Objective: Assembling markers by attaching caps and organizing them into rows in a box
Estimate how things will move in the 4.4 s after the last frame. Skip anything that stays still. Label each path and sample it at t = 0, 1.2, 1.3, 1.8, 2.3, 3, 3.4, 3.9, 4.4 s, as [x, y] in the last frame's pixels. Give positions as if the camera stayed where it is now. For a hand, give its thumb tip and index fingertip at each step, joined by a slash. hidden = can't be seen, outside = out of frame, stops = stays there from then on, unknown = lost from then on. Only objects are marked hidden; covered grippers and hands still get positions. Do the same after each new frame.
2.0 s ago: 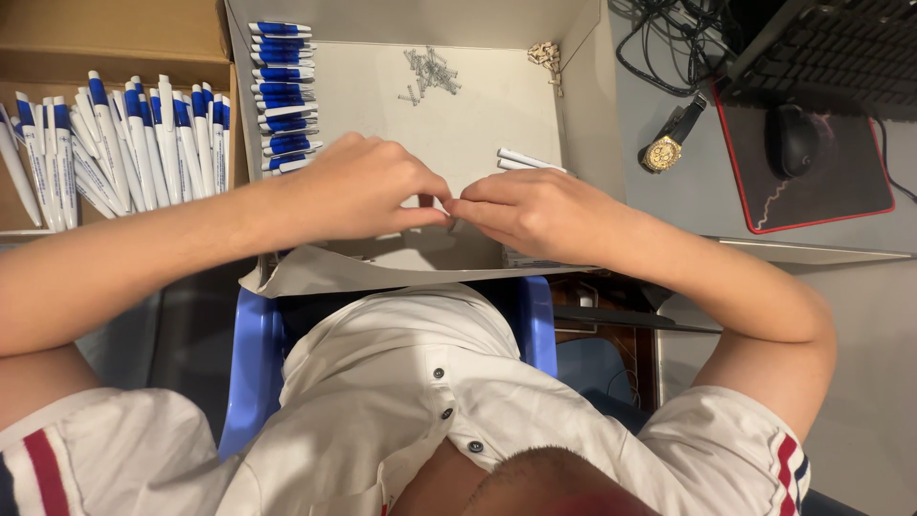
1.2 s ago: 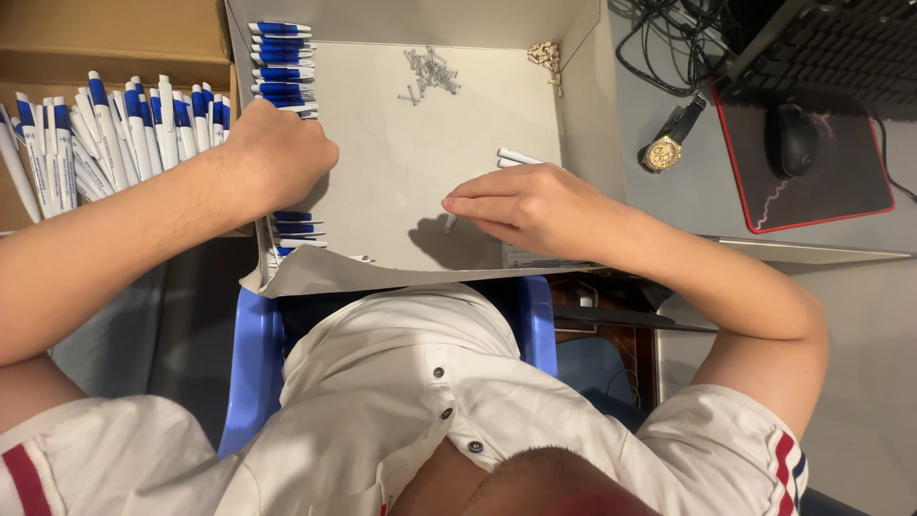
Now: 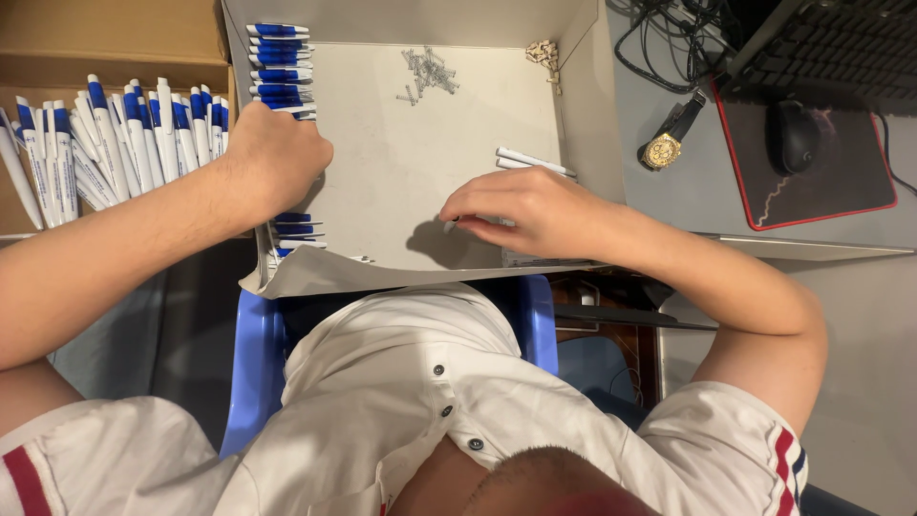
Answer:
white pen barrel: [450, 225] [514, 199] [526, 196] [534, 157] [514, 170] [501, 186] [489, 189] [479, 193] [495, 195]
blue pen cap with white clip: hidden [376, 155] [387, 150] [420, 125] [443, 159] [449, 184] [429, 183] [426, 197] [408, 197]
left hand: [295, 159]/[285, 172] [355, 157]/[352, 144] [376, 148]/[367, 137] [418, 137]/[431, 117] [436, 171]/[448, 149] [441, 202]/[452, 175] [446, 197]/[452, 201] [441, 210]/[452, 196] [416, 210]/[425, 188]
right hand: [465, 221]/[447, 224] [484, 186]/[440, 167] [484, 172]/[442, 146] [498, 153]/[479, 133] [477, 175]/[467, 158] [471, 203]/[472, 170] [458, 192]/[475, 182] [464, 204]/[475, 177] [525, 212]/[526, 175]

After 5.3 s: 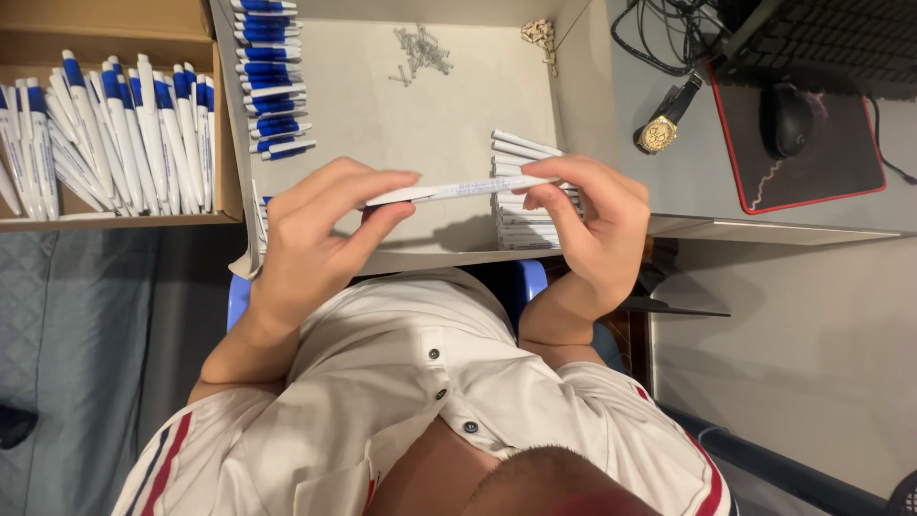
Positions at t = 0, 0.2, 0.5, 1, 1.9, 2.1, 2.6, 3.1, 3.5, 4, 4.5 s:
left hand: [411, 203]/[411, 179] [406, 194]/[402, 178] [406, 194]/[405, 185] [410, 202]/[412, 189] [403, 200]/[400, 168] [395, 193]/[398, 167] [395, 190]/[395, 165] [402, 195]/[399, 171] [410, 198]/[413, 183] [411, 199]/[417, 190] [412, 196]/[415, 182]
right hand: [535, 177]/[528, 170] [532, 168]/[523, 166] [532, 168]/[519, 172] [543, 170]/[535, 208] [542, 174]/[531, 180] [533, 176]/[532, 165] [532, 170]/[534, 166] [532, 172]/[531, 168] [539, 173]/[530, 191] [551, 176]/[553, 232] [539, 182]/[537, 219]

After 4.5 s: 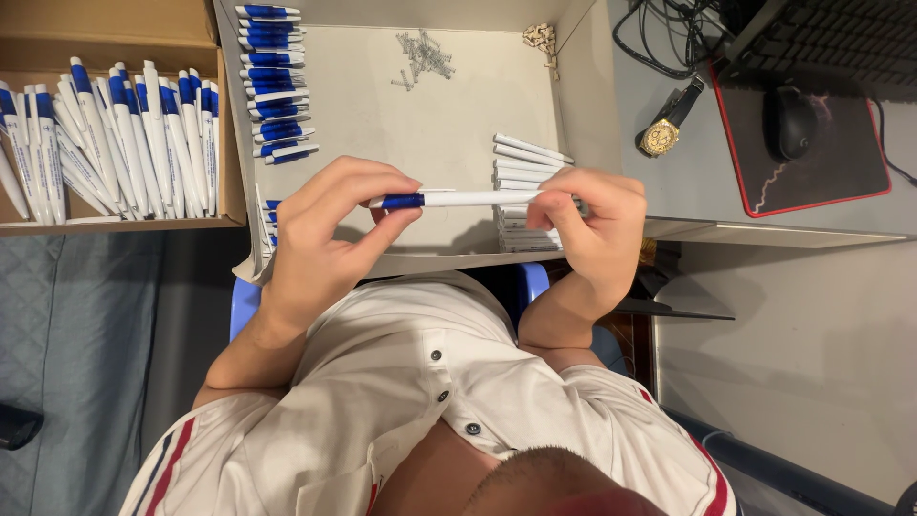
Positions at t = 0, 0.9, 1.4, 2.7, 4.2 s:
left hand: [415, 200]/[418, 186] [401, 196]/[401, 174] [401, 194]/[400, 177] [409, 202]/[418, 193] [405, 201]/[407, 184]
right hand: [541, 186]/[540, 223] [525, 186]/[531, 177] [523, 189]/[525, 182] [550, 190]/[550, 237] [527, 193]/[516, 196]

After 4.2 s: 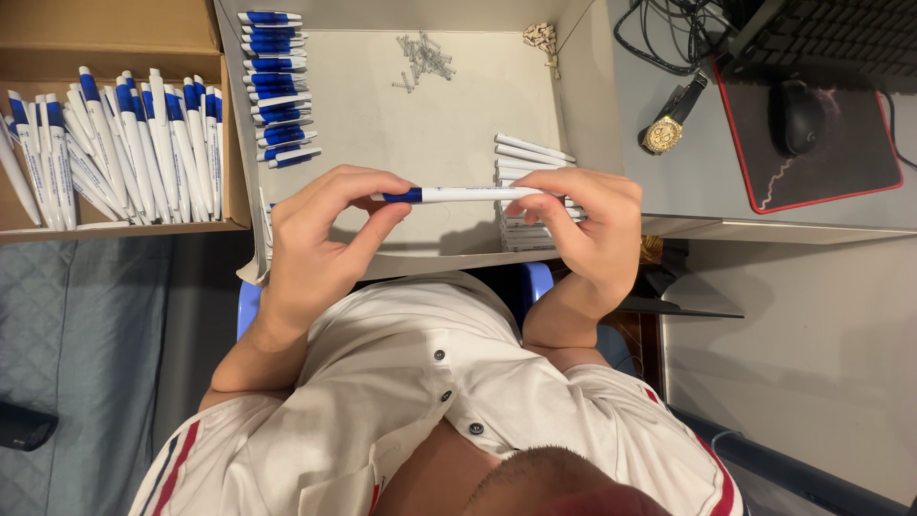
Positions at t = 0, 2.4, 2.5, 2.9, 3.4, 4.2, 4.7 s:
white pen barrel: [487, 193] hidden hidden hidden [56, 134] hidden hidden
blue pen cap with white clip: [401, 195] hidden hidden [10, 48] [15, 52] hidden hidden
right hand: [525, 192]/[515, 196] [543, 151]/[542, 150] [539, 145]/[540, 142] [536, 139]/[534, 127] [538, 143]/[540, 141] stops

